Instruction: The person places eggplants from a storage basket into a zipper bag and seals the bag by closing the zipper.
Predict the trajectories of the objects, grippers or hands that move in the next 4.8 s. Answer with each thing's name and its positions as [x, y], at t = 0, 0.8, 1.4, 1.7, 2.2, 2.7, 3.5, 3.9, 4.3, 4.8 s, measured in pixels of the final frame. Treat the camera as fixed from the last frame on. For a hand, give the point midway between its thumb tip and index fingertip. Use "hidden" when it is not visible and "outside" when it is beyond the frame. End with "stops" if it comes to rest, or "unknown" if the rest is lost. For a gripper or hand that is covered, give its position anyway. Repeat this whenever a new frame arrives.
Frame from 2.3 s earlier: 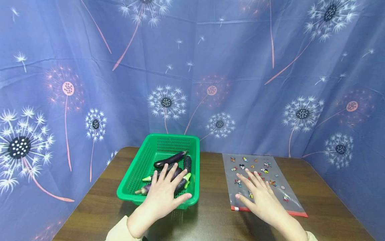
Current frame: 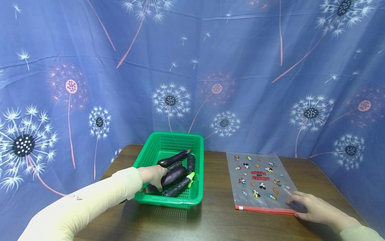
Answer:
large purple eggplant: [168, 179] [168, 178] [168, 178] [169, 176] [170, 169] [170, 164] [185, 167] [199, 168] [213, 169] [230, 176]
clear cartoon-print zipper bag: [261, 181] [258, 180] [260, 179] [260, 179] [257, 178] [257, 178] [253, 178] stops
left hand: [167, 184] [163, 185] [163, 183] [163, 183] [167, 176] [167, 171] [180, 175] [194, 175] [208, 173] [224, 182]
right hand: [297, 212] [297, 206] [298, 199] [298, 198] [293, 196] [292, 196] [286, 194] stops

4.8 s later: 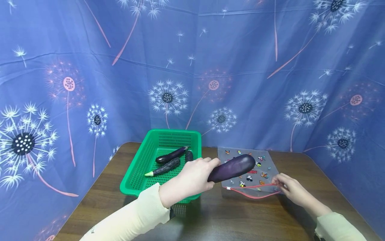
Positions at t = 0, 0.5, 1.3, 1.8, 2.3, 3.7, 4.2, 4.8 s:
large purple eggplant: [227, 171] [240, 184] [243, 192] [244, 197] [246, 200] [251, 198] stops
left hand: [221, 177] [234, 189] [238, 199] [239, 203] [240, 206] [249, 205] [247, 207] [243, 210]

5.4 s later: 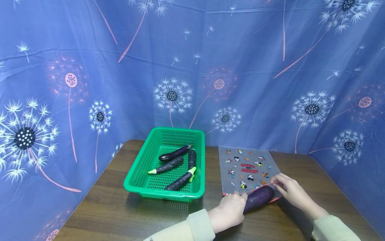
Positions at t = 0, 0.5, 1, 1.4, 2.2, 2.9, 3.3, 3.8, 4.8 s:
large purple eggplant: [253, 200] [255, 199] [253, 198] [255, 196] [258, 193] [258, 192] [257, 194] [257, 193] [260, 190]
left hand: [247, 210] [250, 209] [248, 208] [252, 207] [256, 201] [256, 200] [254, 204] [253, 204] [259, 205]
right hand: [279, 187] [277, 185] [274, 185] [274, 184] [271, 183] stops

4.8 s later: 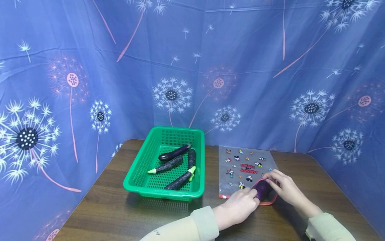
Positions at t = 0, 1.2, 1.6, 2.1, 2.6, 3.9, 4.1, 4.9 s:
large purple eggplant: [260, 189] [264, 182] [264, 178] [263, 175] stops
left hand: [259, 204] [265, 198] [268, 197] [270, 193] [271, 194] [263, 194] [259, 191] [225, 160]

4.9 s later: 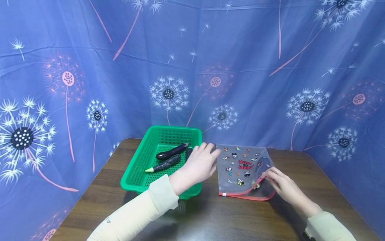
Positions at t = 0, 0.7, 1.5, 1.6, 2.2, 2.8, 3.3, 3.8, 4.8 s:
slim green-stemmed eggplant: [178, 179] [178, 179] [178, 179] [178, 179] [178, 179] [179, 179] [177, 179] [173, 176] [171, 165]
left hand: [222, 159] [195, 146] [183, 163] [182, 166] [179, 180] [179, 186] [176, 185] [177, 179] [173, 168]

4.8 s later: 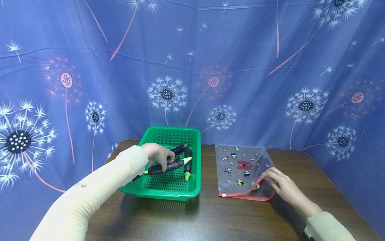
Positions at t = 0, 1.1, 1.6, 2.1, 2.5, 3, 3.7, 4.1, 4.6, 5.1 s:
slim green-stemmed eggplant: [169, 166] [176, 150] [181, 147] [187, 147] [193, 151] [205, 159] [222, 173] [228, 177] [235, 183] [242, 187]
left hand: [172, 169] [179, 151] [184, 149] [189, 149] [194, 154] [207, 163] [223, 178] [229, 182] [235, 186] [241, 193]
right hand: [269, 181] [269, 180] [268, 179] [267, 178] [266, 177] [266, 175] stops

